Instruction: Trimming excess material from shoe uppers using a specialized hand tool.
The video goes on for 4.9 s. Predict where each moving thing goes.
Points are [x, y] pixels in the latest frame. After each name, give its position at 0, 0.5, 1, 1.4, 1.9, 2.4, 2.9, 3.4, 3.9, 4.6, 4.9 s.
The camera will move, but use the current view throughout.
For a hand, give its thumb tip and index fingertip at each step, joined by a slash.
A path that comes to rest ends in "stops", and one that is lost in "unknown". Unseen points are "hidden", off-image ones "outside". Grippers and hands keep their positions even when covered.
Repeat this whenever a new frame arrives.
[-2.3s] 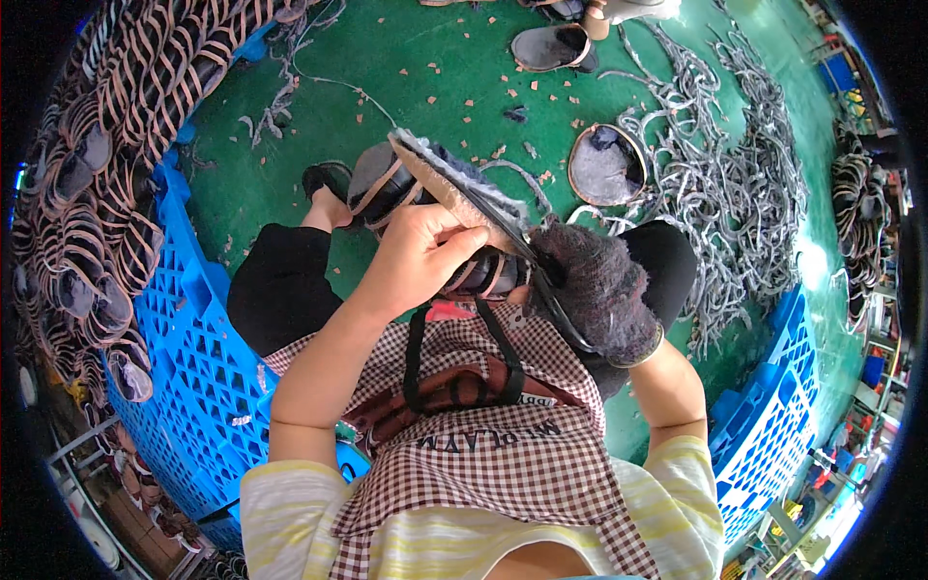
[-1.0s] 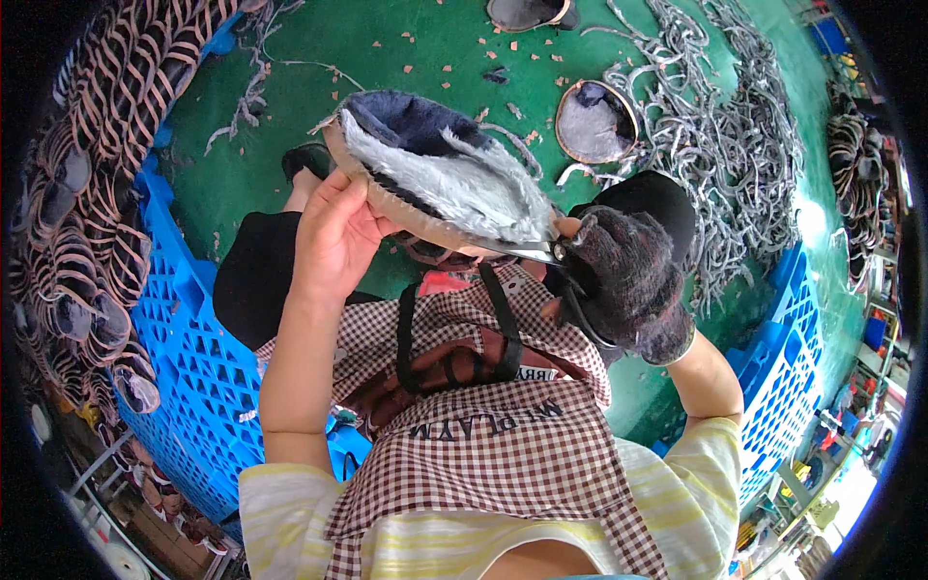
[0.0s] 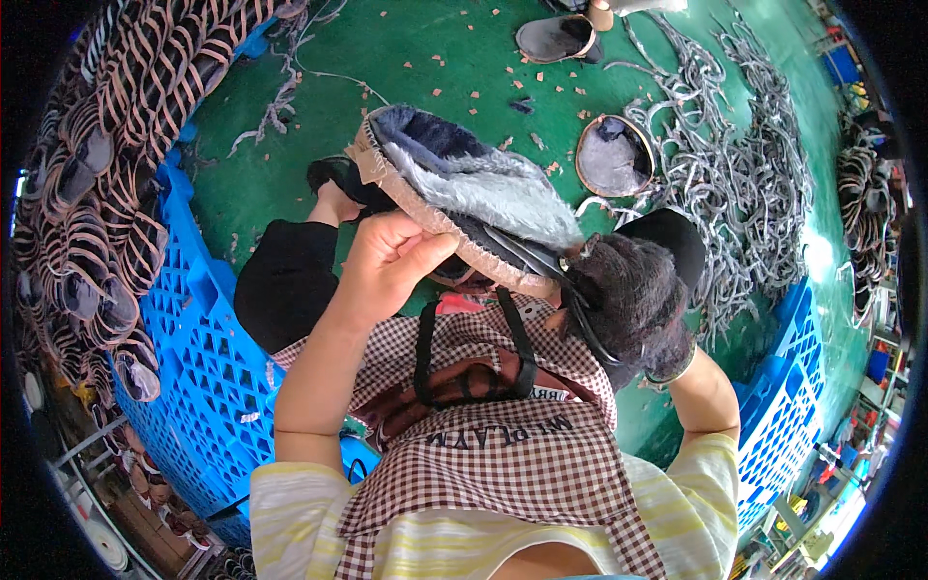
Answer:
black-handled scissors: [563, 275] [549, 257] [543, 255] [553, 218] [573, 162] [547, 175] [525, 201] [581, 121] [692, 95] [595, 135] [571, 135]
fur-lined black shoe upper: [464, 200] [469, 186] [466, 185] [493, 207] [412, 226] [415, 282] [421, 300] [462, 186] [594, 126] [468, 137] [471, 142]
left hand: [451, 244]/[460, 239] [492, 261]/[492, 252] [494, 278]/[496, 264] [505, 293]/[507, 281] [312, 225]/[338, 198] [327, 235]/[358, 222] [366, 216]/[405, 214] [362, 117]/[391, 100] [482, 244]/[487, 211] [530, 217]/[533, 181] [517, 224]/[531, 190]
right hand: [563, 315]/[577, 262] [545, 297]/[561, 232] [547, 295]/[549, 243] [590, 240]/[564, 180] [589, 184]/[587, 134] [589, 160]/[542, 125] [567, 174]/[546, 159] [572, 144]/[553, 132] [672, 113]/[664, 98] [623, 149]/[613, 111] [602, 153]/[586, 115]

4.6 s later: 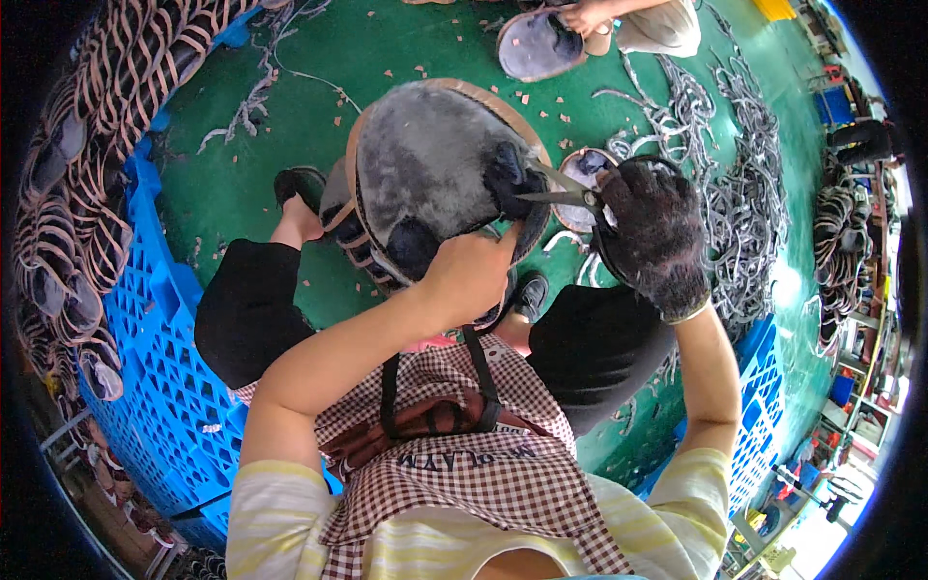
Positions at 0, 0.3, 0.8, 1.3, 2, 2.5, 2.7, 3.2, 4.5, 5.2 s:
black-handled scissors: [586, 199] [559, 194] [609, 162] [622, 177] [579, 136] [566, 162] [612, 203] [610, 252] [671, 282] [717, 271]
fur-lined black shoe upper: [447, 177] [450, 182] [330, 128] [352, 191] [356, 178] stops
fur-lined black shoe upper: [583, 181] [583, 181] [583, 181] [591, 146] [565, 110] [516, 187] [512, 218] [524, 292] [642, 356] [664, 280]
left hand: [503, 270]/[511, 231] [490, 276]/[508, 241] [357, 159]/[354, 142] [346, 191]/[338, 206] [502, 155]/[507, 157] [499, 179]/[506, 177] [474, 272]/[482, 250] [474, 373]/[486, 346] [513, 244]/[510, 246] [552, 298]/[568, 277]
right hand: [612, 215]/[609, 176] [589, 216]/[579, 175] [613, 175]/[623, 169] [623, 184]/[627, 186] [584, 143]/[585, 129] [556, 206]/[569, 147] [615, 246]/[628, 193] [612, 290]/[625, 254] [643, 309]/[656, 277] [664, 269]/[687, 238]

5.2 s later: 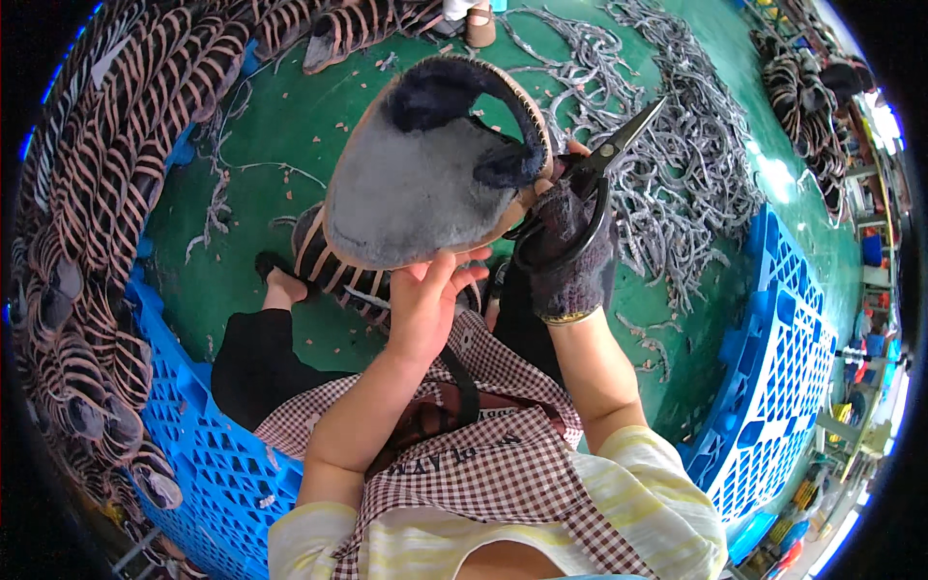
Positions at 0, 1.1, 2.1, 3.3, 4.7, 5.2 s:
black-handled scissors: [603, 155] [469, 254] [458, 294] [454, 300] [462, 300] [447, 299]
fur-lined black shoe upper: [435, 167] [340, 239] [376, 241] [364, 241] [354, 273] [353, 269]
left hand: [448, 251]/[462, 230] [310, 295]/[319, 258] [423, 295]/[430, 291] [372, 287]/[368, 292] [310, 282]/[327, 269] [359, 303]/[369, 296]
right hand: [540, 180]/[562, 145] [495, 277]/[472, 230] [448, 325]/[456, 263] [453, 323]/[449, 278] [485, 327]/[469, 287] [459, 335]/[455, 283]

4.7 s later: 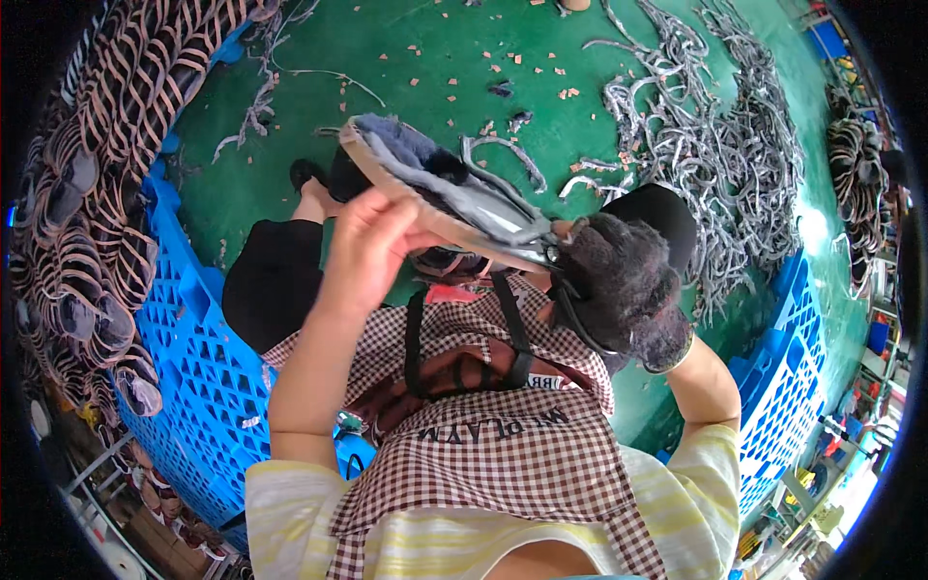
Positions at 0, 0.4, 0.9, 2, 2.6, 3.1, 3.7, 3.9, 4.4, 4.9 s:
black-handled scissors: [551, 251] [539, 246] [543, 252] [597, 136] [620, 124] [598, 129] [515, 124] [479, 157] [577, 96] [509, 44]
fur-lined black shoe upper: [442, 191] [442, 187] [454, 179] [474, 210] [448, 202] [457, 222] [423, 259] [418, 301] [414, 264] [422, 88]
left hand: [386, 190]/[410, 180] [441, 226]/[452, 222] [467, 247]/[470, 241] [454, 291]/[460, 283] [318, 219]/[334, 189] [312, 231]/[336, 203] [367, 155]/[396, 150] [443, 166]/[466, 175] [397, 118]/[421, 151] [410, 82]/[423, 72]
right hand: [567, 285]/[563, 240] [541, 287]/[552, 231] [537, 294]/[546, 225] [580, 177]/[586, 140] [601, 166]/[613, 119] [608, 163]/[616, 123] [558, 91]/[503, 76] [519, 112]/[463, 113] [582, 146]/[555, 98] [485, 65]/[493, 46]

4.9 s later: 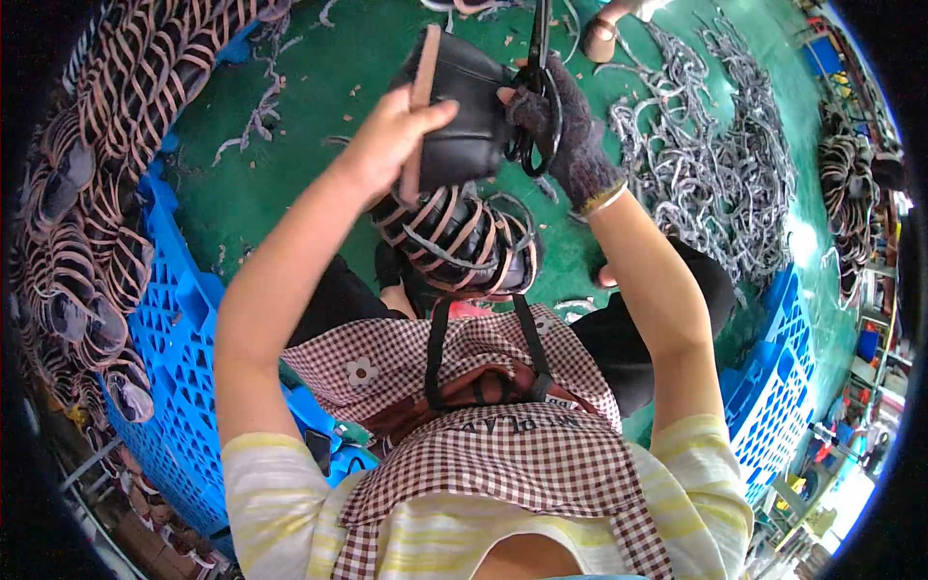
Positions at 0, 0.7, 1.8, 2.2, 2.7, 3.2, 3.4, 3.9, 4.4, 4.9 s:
black-handled scissors: [538, 75] [532, 196] [586, 198] stops
fur-lined black shoe upper: [452, 113] [339, 206] [347, 203] [343, 215] [335, 213] [336, 243] [354, 252] [280, 264] [272, 282] [311, 233]
stack of nested shoe uppers: [457, 235] [457, 235] [457, 235] [457, 235] [421, 233] [422, 292] [425, 299] [403, 251] [386, 278] [424, 230]
white tying string: [447, 96] [447, 96] [447, 96] [447, 96] [543, 148] [552, 180] [565, 195] [539, 117] [512, 115] [486, 127]
gray fur trimming strips: hidden [516, 199] [618, 174] hidden hidden hidden hidden hidden hidden hidden
left hand: [445, 107]/[454, 96] [342, 205]/[345, 206] [338, 203]/[343, 204] [323, 202]/[343, 215] [341, 208]/[353, 215] [375, 215]/[384, 226] [381, 227]/[388, 238] [386, 213]/[392, 222] [398, 221]/[405, 227] [393, 240]/[400, 242]
right hand: [516, 95]/[522, 75] [561, 204]/[554, 199] [641, 175]/[646, 164] [524, 108]/[521, 92] [569, 234]/[564, 221] [552, 275]/[554, 275] [539, 282]/[541, 286] [522, 196]/[513, 198] [514, 217]/[505, 215] [375, 233]/[369, 217]

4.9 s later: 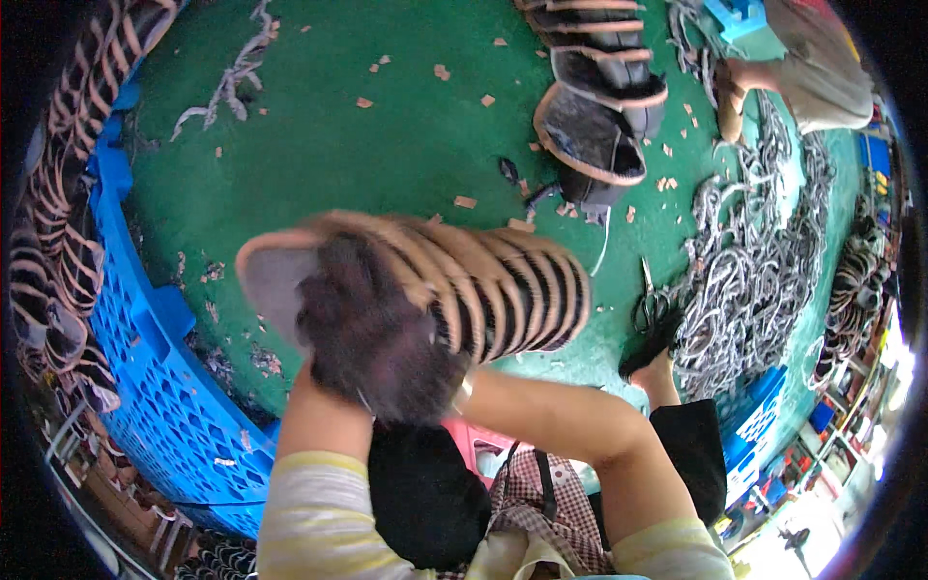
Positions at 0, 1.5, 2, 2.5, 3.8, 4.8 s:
fur-lined black shoe upper: [297, 283] [353, 285] [305, 312] [314, 297] stops
stack of nested shoe uppers: [450, 290] [486, 304] [443, 320] [453, 313] [473, 315] [439, 304]
stack of nested shoe uppers: [597, 80] [385, 146] [349, 166] [351, 156] [362, 168] [362, 162]
white tying string: [605, 239] [316, 268] [339, 221] [357, 261] [356, 231] hidden
left hand: [406, 290]/[411, 287] [427, 263]/[429, 260] [340, 242]/[352, 251] [368, 260]/[373, 252] [383, 295]/[383, 289] [379, 282]/[392, 250]
right hand: [396, 324]/[387, 291] [375, 257]/[378, 243] [381, 275]/[383, 267] [370, 264]/[375, 250] [394, 275]/[400, 257] [467, 290]/[470, 268]

